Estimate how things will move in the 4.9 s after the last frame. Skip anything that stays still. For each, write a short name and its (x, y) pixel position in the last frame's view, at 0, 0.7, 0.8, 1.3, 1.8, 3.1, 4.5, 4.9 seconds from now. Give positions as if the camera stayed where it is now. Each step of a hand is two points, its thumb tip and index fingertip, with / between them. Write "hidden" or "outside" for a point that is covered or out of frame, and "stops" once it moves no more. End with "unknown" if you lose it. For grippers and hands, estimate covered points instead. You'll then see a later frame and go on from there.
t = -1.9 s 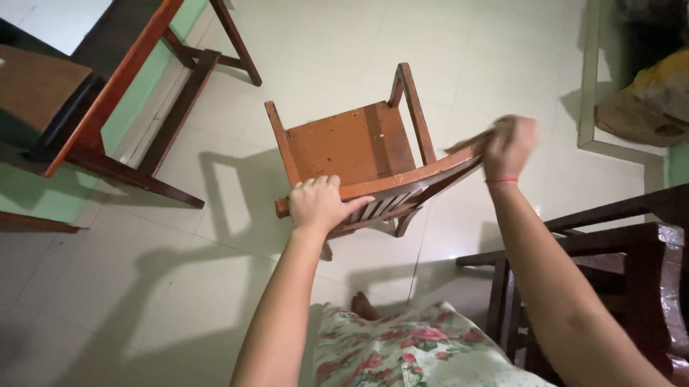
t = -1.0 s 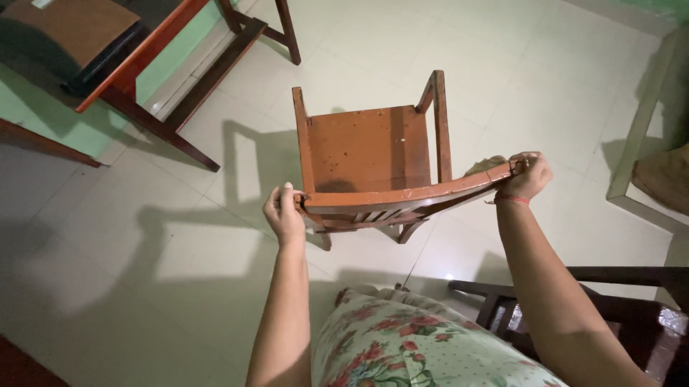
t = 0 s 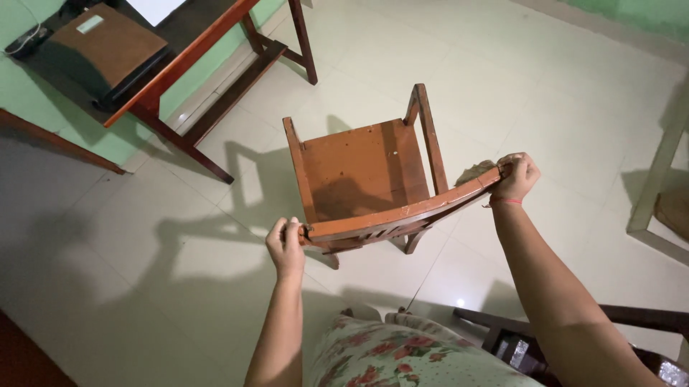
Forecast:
brown wooden armchair: (364, 193) (344, 198) (340, 199) (333, 196) (326, 200) (312, 185) (324, 200) (314, 198)
small beige cloth: (482, 170) (463, 147) (460, 149) (438, 152) (384, 201) (380, 175) (408, 163) (394, 150)
left hand: (293, 219)/(294, 236) (283, 227)/(289, 240) (279, 225)/(284, 238) (263, 212)/(269, 212) (314, 244)/(288, 226) (316, 221)/(285, 221) (225, 244)/(231, 242) (224, 245)/(232, 242)
right hand: (520, 156)/(508, 162) (493, 132)/(482, 138) (494, 133)/(482, 138) (445, 155)/(443, 147) (385, 188)/(397, 193) (388, 165)/(397, 166) (421, 154)/(416, 156) (406, 136)/(403, 141)

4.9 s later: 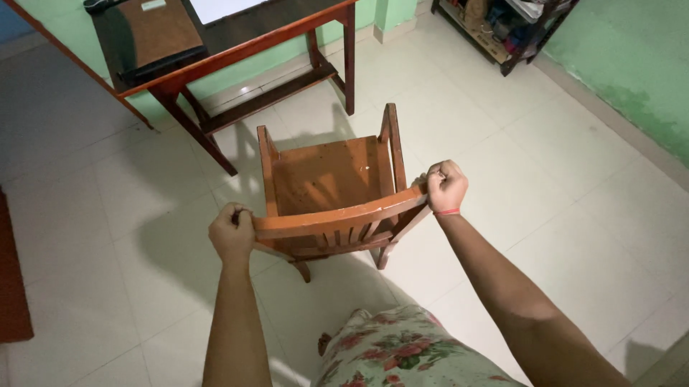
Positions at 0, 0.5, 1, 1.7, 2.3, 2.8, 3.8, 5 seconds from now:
brown wooden armchair: (334, 199) (321, 194) (313, 191) (324, 182) (327, 191) (319, 192) (331, 180) (322, 180)
small beige cloth: (421, 181) (414, 168) (411, 156) (421, 145) hidden hidden hidden hidden
left hand: (242, 212)/(249, 213) (241, 210)/(249, 212) (246, 216)/(255, 217) (254, 201)/(259, 202) (310, 233)/(284, 241) (306, 246)/(276, 233) (324, 225)/(304, 212) (328, 216)/(300, 195)
right hand: (436, 172)/(432, 175) (429, 159)/(425, 161) (425, 144)/(422, 147) (428, 134)/(426, 136) (415, 155)/(418, 154) (401, 161)/(413, 156) (386, 190)/(390, 160) (383, 154)/(394, 148)

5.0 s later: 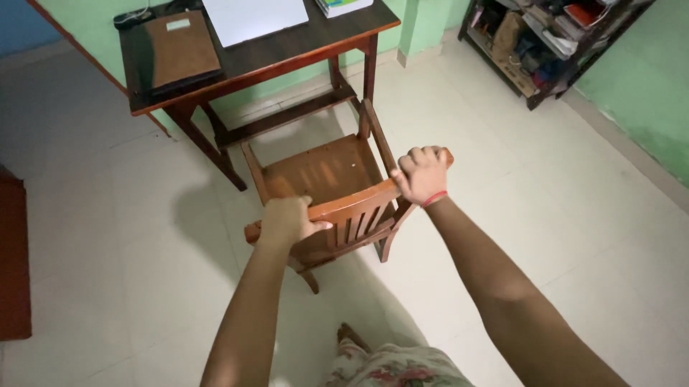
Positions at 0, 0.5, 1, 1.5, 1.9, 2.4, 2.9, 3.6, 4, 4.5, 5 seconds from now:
brown wooden armchair: (328, 191) (322, 196) (312, 203) (316, 197) (323, 199) (328, 201) (327, 199) (321, 195) (325, 205) (319, 211) (321, 217)
left hand: (330, 228)/(305, 205) (327, 240)/(298, 235) (330, 244)/(299, 241) (326, 236)/(298, 228) (316, 235)/(289, 224) (312, 237)/(284, 225) (310, 233)/(282, 217) (341, 240)/(329, 223) (337, 256)/(324, 240) (341, 259)/(328, 244) (309, 247)/(284, 226)
right hand: (392, 171)/(403, 165) (393, 177)/(401, 173) (393, 178)/(400, 175) (383, 184)/(388, 179) (355, 206)/(373, 190) (353, 206)/(372, 198) (355, 203)/(373, 196) (451, 170)/(442, 178) (450, 182)/(439, 186) (444, 177)/(433, 182) (438, 172)/(439, 177)

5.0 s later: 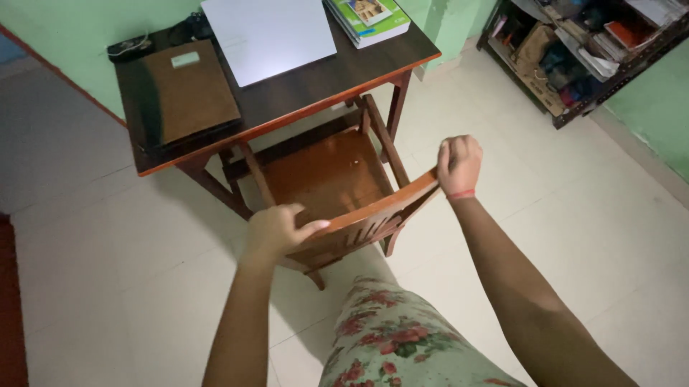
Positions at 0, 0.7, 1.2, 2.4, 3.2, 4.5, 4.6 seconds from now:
brown wooden armchair: (334, 196) (317, 194) (326, 187) (322, 163) (297, 148) (301, 138) (302, 140)
left hand: (327, 227)/(297, 209) (316, 236)/(308, 227) (311, 229)/(298, 231) (217, 196)/(237, 201) (324, 176)/(298, 171) (321, 167)/(295, 170) (322, 166)/(298, 170)
right hand: (447, 140)/(447, 145) (385, 163)/(391, 165) (377, 153)/(380, 152) (347, 151)/(353, 152) (352, 131)/(356, 127) (415, 73)/(409, 81) (414, 70)/(408, 79)

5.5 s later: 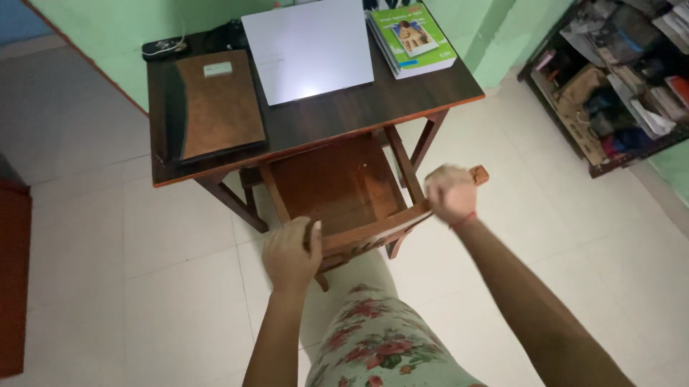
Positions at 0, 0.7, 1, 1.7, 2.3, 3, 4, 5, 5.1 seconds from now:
brown wooden armchair: (339, 210) (326, 208) (314, 216) (311, 210) (321, 197) (322, 204) (307, 212) (293, 226) (291, 224)
small beige cloth: hidden hidden hidden hidden (432, 155) (430, 157) hidden hidden (319, 231)
left hand: (317, 224)/(307, 223) (258, 213)/(253, 232) (244, 223)/(239, 242) (285, 227)/(274, 238) (344, 233)/(333, 221) (341, 239)/(330, 228) (273, 270)/(259, 246) (249, 288)/(241, 268) (250, 289)/(240, 269)
right hand: (430, 182)/(429, 187) (360, 202)/(372, 209) (349, 208)/(358, 213) (348, 212)/(353, 209) (441, 143)/(436, 145) (442, 148)/(435, 153) (317, 220)/(329, 219) (308, 226)/(316, 226) (340, 218)/(342, 213)

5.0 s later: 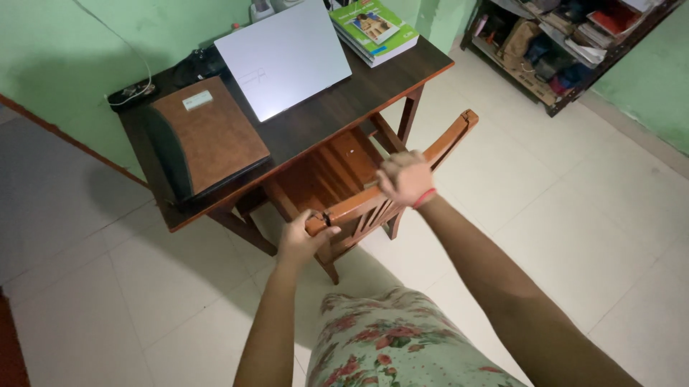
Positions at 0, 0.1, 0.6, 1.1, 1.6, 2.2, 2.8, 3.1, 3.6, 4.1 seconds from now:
brown wooden armchair: (339, 191) (337, 190) (338, 186) (342, 187) (347, 201) (350, 201) (367, 202) (394, 185) (394, 185) (386, 152)
small beige cloth: hidden (387, 178) (356, 191) (388, 184) (446, 149) (470, 151) (465, 157) (463, 93) (414, 38) (423, 101)
left hand: (339, 230)/(322, 218) (341, 231)/(322, 219) (335, 222)/(320, 219) (350, 229)/(331, 222) (332, 252)/(322, 238) (278, 261)/(272, 246) (481, 144)/(457, 137) (491, 100)/(466, 104) (442, 77)/(423, 87) (455, 84)/(439, 92)
right hand: (381, 172)/(386, 173) (408, 163)/(407, 159) (350, 191)/(356, 189) (386, 177)/(388, 178) (455, 136)/(453, 137) (473, 139)/(463, 148) (462, 149)/(458, 155) (461, 86)/(458, 81) (426, 62)/(407, 55) (418, 94)/(415, 105)

